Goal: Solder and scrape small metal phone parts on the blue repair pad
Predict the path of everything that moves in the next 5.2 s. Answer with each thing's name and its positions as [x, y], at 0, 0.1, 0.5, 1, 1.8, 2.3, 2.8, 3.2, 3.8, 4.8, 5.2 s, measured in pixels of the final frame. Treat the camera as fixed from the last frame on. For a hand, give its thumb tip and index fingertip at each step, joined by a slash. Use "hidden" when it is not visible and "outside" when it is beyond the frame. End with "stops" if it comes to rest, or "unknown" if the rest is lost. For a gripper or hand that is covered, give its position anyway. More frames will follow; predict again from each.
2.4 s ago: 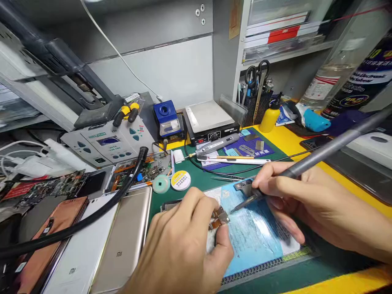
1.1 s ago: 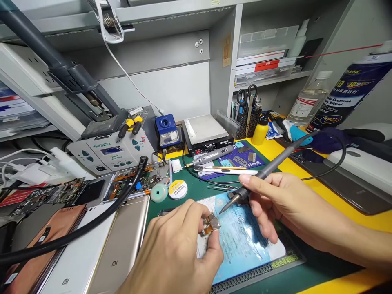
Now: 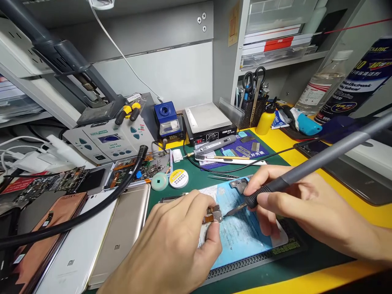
gray soldering iron: [304, 169] [305, 173] [296, 166] [301, 169] [305, 171] [305, 171] [308, 169] [305, 170] [304, 176] [309, 209] [314, 216]
small metal phone part with orange flex cable: [215, 215] [215, 214] [215, 213] [215, 207] [221, 219] [220, 218] [222, 228] [219, 220] stops
left hand: [206, 223]/[216, 217] [206, 223]/[218, 215] [204, 222]/[217, 216] [205, 212]/[216, 211] [211, 212]/[218, 208] [204, 206]/[206, 214] [209, 218]/[211, 227] [211, 212]/[211, 226] [212, 211]/[212, 218] stops
right hand: [249, 196]/[248, 197] [246, 196]/[246, 198] [251, 187]/[249, 189] [248, 192]/[252, 196] [252, 194]/[257, 202] [251, 192]/[260, 204] [252, 192]/[260, 203] [252, 190]/[260, 202] [248, 207]/[256, 212] [242, 218]/[247, 224] [245, 223]/[252, 232]

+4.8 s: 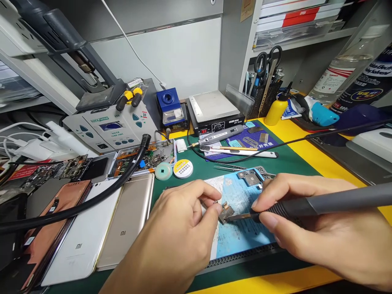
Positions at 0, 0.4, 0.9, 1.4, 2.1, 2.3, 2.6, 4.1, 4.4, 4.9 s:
gray soldering iron: [334, 202] [338, 210] [337, 205] [336, 201] [339, 204] [341, 208] [341, 210] [345, 209] [344, 206] [343, 206]
right hand: [253, 209]/[259, 216] [255, 215]/[263, 224] [259, 213]/[264, 224] [258, 213]/[264, 223] [260, 211]/[265, 221] [259, 213]/[268, 225] [258, 213]/[265, 224] stops

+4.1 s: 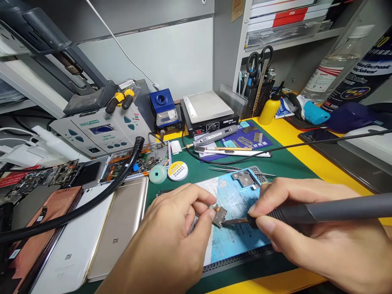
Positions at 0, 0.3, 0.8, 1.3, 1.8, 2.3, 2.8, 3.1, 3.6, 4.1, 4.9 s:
gray soldering iron: [336, 210] [334, 206] [333, 206] [328, 197] [326, 192] [327, 188] [325, 188] [325, 189] [322, 172] [320, 159] [319, 148]
right hand: [253, 216]/[260, 227] [252, 215]/[259, 226] [253, 214]/[259, 225] [250, 208]/[256, 222] [250, 207]/[258, 221] [248, 205]/[258, 218] [249, 207]/[260, 221] [248, 208]/[262, 222] [252, 186]/[264, 202] [255, 179]/[265, 193] [256, 173]/[271, 186]

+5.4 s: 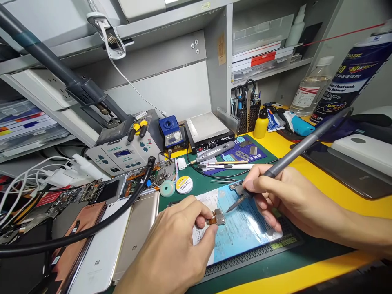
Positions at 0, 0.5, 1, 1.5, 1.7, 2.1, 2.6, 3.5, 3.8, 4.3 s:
gray soldering iron: [284, 162] [282, 163] [282, 162] [283, 167] [284, 171] [284, 174] [285, 179] [290, 193] stops
left hand: [211, 223]/[213, 226] [207, 227]/[210, 226] [208, 220]/[214, 225] [211, 216]/[213, 222] [211, 217]/[213, 222] [212, 217]/[213, 223] [211, 214]/[216, 220] [209, 218]/[219, 218] [208, 216]/[218, 216] [209, 215]/[218, 215]
right hand: [243, 184]/[256, 195] [241, 183]/[255, 193] [242, 182]/[254, 194] [242, 190]/[250, 198] [239, 192]/[249, 201] [240, 197]/[247, 201] [241, 201]/[243, 198] [247, 212]/[244, 212] stops

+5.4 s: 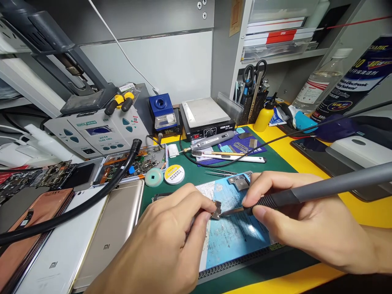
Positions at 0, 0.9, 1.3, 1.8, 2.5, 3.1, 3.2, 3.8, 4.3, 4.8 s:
gray soldering iron: [314, 190] [315, 190] [315, 190] [315, 190] [317, 192] [316, 192] [317, 192] [318, 193] [319, 191] [321, 195]
right hand: [249, 213]/[250, 212] [250, 211]/[248, 211] [249, 210]/[245, 211] [249, 206]/[245, 210] [255, 206]/[246, 213] [256, 207]/[247, 213] [256, 207]/[248, 213] [255, 212]/[249, 215] stops

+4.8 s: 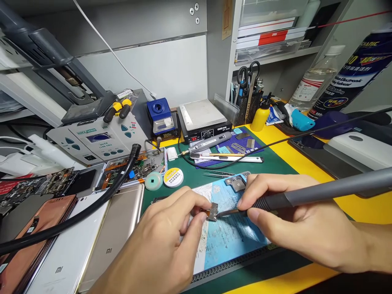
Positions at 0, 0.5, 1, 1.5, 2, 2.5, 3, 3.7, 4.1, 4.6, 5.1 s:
right hand: [248, 212]/[242, 216] [249, 213]/[244, 221] [252, 214]/[247, 222] [250, 212]/[243, 220] [251, 211]/[243, 220] [249, 210]/[243, 218] [248, 214]/[242, 220] [249, 214]/[243, 220] [250, 214]/[243, 220] [247, 208]/[245, 209] [245, 206]/[249, 212]

